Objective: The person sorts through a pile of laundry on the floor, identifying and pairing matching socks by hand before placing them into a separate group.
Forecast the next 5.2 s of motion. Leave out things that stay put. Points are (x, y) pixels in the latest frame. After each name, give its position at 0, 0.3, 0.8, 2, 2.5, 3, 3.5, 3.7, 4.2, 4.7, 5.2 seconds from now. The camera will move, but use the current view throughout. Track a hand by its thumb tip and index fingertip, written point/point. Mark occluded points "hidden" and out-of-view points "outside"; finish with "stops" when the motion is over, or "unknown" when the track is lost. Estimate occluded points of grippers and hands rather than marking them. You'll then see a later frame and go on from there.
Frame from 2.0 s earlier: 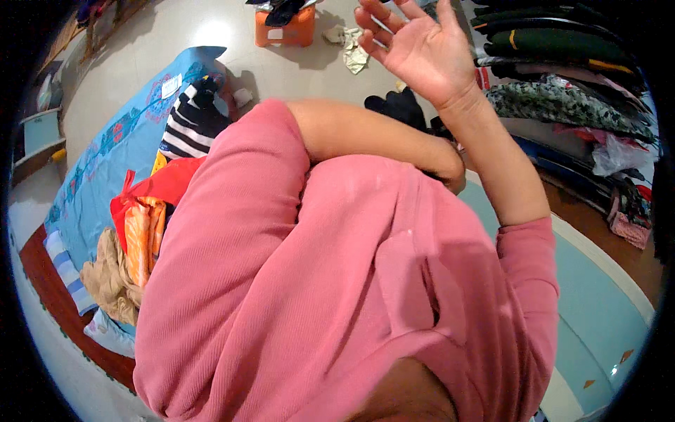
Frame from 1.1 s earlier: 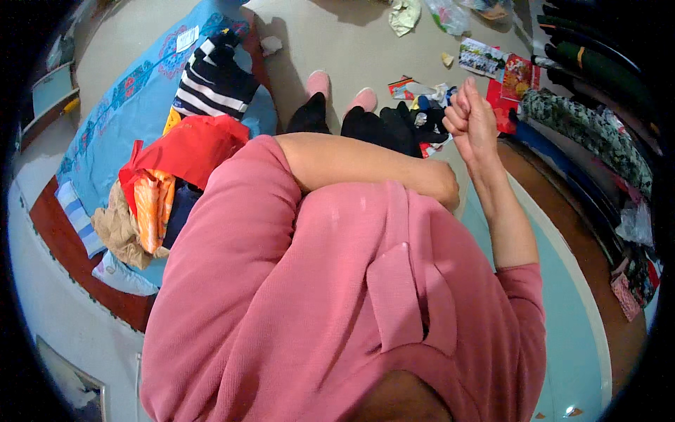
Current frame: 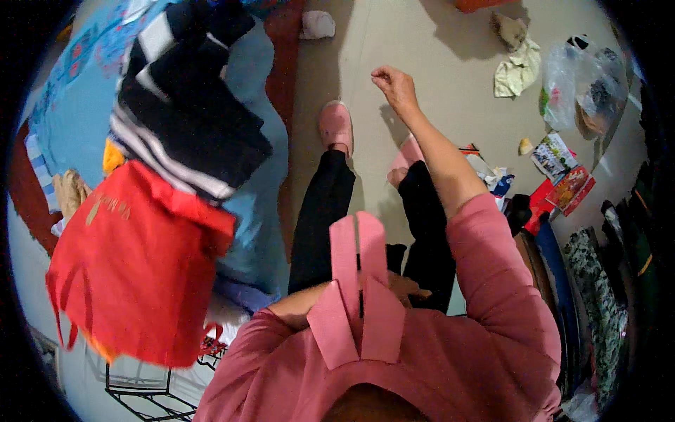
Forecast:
bundle of dark socks: (394, 260) (376, 235) (376, 229) (381, 229) (380, 228) (372, 232) (381, 282) (415, 332) (526, 407) (465, 421) (446, 387)
rolled white socks: (317, 24) (317, 24) (317, 24) (317, 24) (317, 24) (341, 61) (492, 226) (517, 292) (491, 421) (453, 406) (449, 386)
left hand: (343, 107)/(345, 116) (344, 109)/(346, 116) (344, 121)/(346, 126) (346, 141)/(345, 141) (345, 149)/(343, 148) (341, 182)/(339, 177) (360, 288)/(364, 280) (390, 337)/(396, 327) (552, 419)/(556, 383) outside/(530, 398) (465, 399)/(472, 371)
right hand: (377, 80)/(378, 75) (357, 68)/(359, 62) (365, 60)/(367, 61) (358, 61)/(365, 63) (353, 36)/(359, 26) (344, 65)/(346, 49) (504, 203)/(482, 196) (532, 263)/(517, 256) (521, 389)/(515, 388) (471, 387)/(471, 373) (461, 370)/(455, 362)

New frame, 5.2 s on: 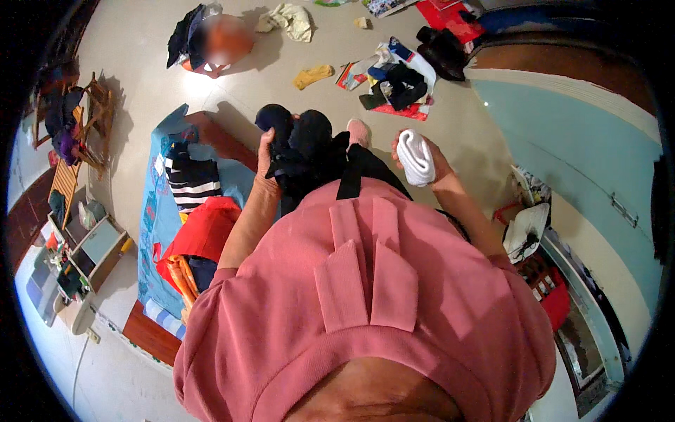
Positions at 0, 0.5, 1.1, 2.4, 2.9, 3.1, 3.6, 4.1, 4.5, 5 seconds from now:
bundle of dark socks: (303, 146) (302, 148) (302, 112) (307, 105) (315, 102) (324, 96) (318, 129) (235, 117) (146, 119) (108, 142)
rolled white socks: (416, 157) (410, 139) (329, 87) (344, 75) (372, 72) (386, 77) (425, 115) (369, 104) (288, 30) (168, 2)
mustard yellow sock: (312, 76) (312, 76) (312, 76) (338, 56) (364, 83) (368, 79) (396, 94) (333, 102) (260, 52) (156, 46)
white and yellow patterned sock: (382, 52) (382, 52) (382, 52) (382, 52) (380, 55) (394, 63) (416, 77) (336, 71) (255, 20) (149, 7)
left hand: (269, 130)/(295, 119) (275, 129)/(295, 126) (288, 107)/(298, 111) (286, 105)/(291, 111) (298, 101)/(302, 106) (314, 93)/(320, 98) (309, 118)/(320, 120) (221, 108)/(239, 108) (130, 116)/(143, 103) (98, 164)/(102, 149)
right hand: (413, 136)/(397, 139) (411, 119)/(402, 121) (331, 75)/(338, 66) (347, 58)/(355, 53) (377, 63)/(389, 58) (392, 67)/(396, 67) (406, 101)/(401, 102) (348, 64)/(345, 68) (246, 15)/(249, 21) (157, 5)/(162, 9)

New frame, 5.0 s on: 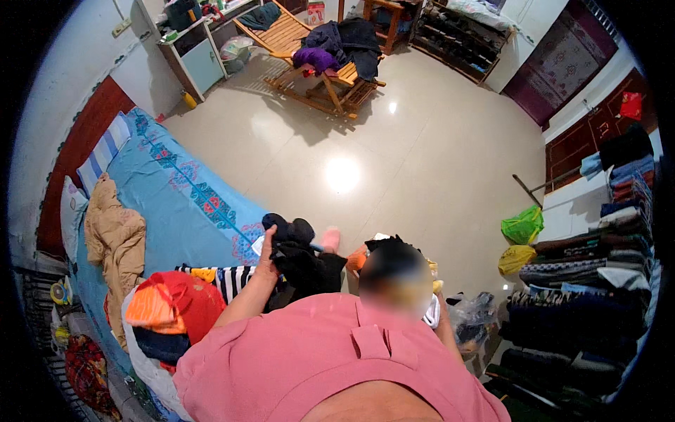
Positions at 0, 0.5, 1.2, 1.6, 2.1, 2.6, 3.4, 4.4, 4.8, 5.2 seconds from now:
bundle of dark socks: (298, 251) (311, 116) (319, 15) outside (327, 27) (322, 58) (322, 43) stops
rolled white socks: (431, 311) (424, 192) (389, 95) (358, 66) (340, 69) (332, 69) hidden hidden hidden hidden
mustard yellow sock: (390, 286) (401, 174) (372, 85) (345, 58) stops
white and yellow patterned sock: (436, 284) (422, 169) (388, 81) (361, 58) (353, 60) stops
navy blue sock: hidden hidden hidden hidden hidden hidden hidden (320, 30) (320, 3) outside
navy blue sock: hidden hidden hidden hidden hidden hidden hidden (322, 30) (324, 2) outside
left hand: (274, 227)/(291, 227) (301, 125)/(316, 134) (297, 28)/(308, 33) (305, 4)/(313, 9) (329, 35)/(332, 39) (315, 62)/(316, 66) (307, 50)/(308, 49) (317, 31)/(318, 30) (315, 3)/(316, 1) outside
right hand: (434, 291)/(427, 289) (423, 181)/(421, 185) (384, 87)/(381, 91) (357, 59)/(355, 60) (346, 62)/(356, 66) (343, 69)/(349, 70) (338, 57)/(341, 61) (323, 29)/(325, 31) (325, 4)/(327, 2) outside

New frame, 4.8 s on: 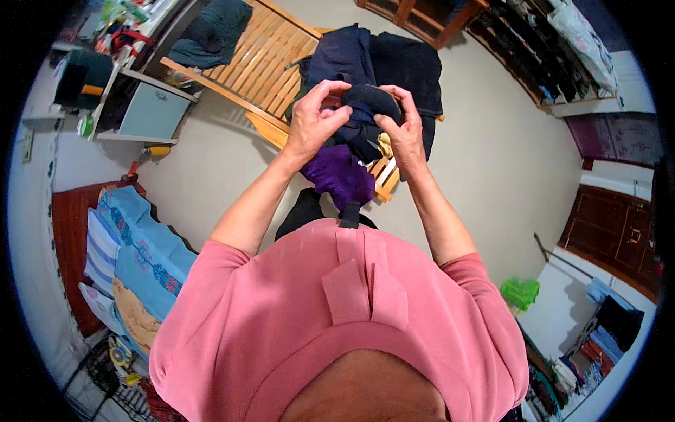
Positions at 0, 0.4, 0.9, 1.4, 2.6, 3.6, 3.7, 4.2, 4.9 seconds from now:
navy blue sock: (361, 104) (395, 130) (381, 104) (372, 137) (335, 96) (335, 119) (333, 123) (358, 143) (401, 154)
navy blue sock: (374, 100) (411, 126) (400, 105) (389, 139) (350, 96) (500, 147) (512, 158) (383, 196) (446, 187)
left hand: (347, 111)/(347, 89) (369, 126)/(373, 121) (349, 94)/(357, 87) (353, 120)/(365, 112) (329, 108)/(338, 102) (309, 96)/(324, 92) (309, 98)/(326, 95) (321, 114)/(323, 99) (318, 173)/(329, 169)
right hand: (377, 119)/(383, 95) (407, 144)/(417, 114) (402, 118)/(411, 82) (413, 144)/(389, 119) (410, 162)/(404, 135) (509, 176)/(517, 163) (528, 181)/(530, 169) (380, 152)/(381, 148) (467, 135)/(461, 136)

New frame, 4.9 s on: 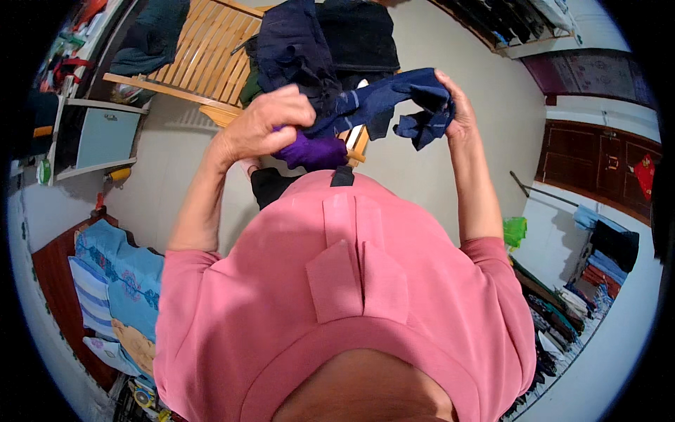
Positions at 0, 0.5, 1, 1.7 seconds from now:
navy blue sock: (374, 97) (365, 74) (371, 89) (372, 119)
navy blue sock: (424, 126) (426, 125) (425, 124) (408, 142)
left hand: (289, 132)/(301, 125) (281, 76)/(291, 62) (308, 86)/(304, 94) (361, 110)/(376, 66)
right hand: (436, 71)/(430, 73) (439, 77)/(432, 76) (438, 75)/(432, 73) (373, 119)/(367, 100)

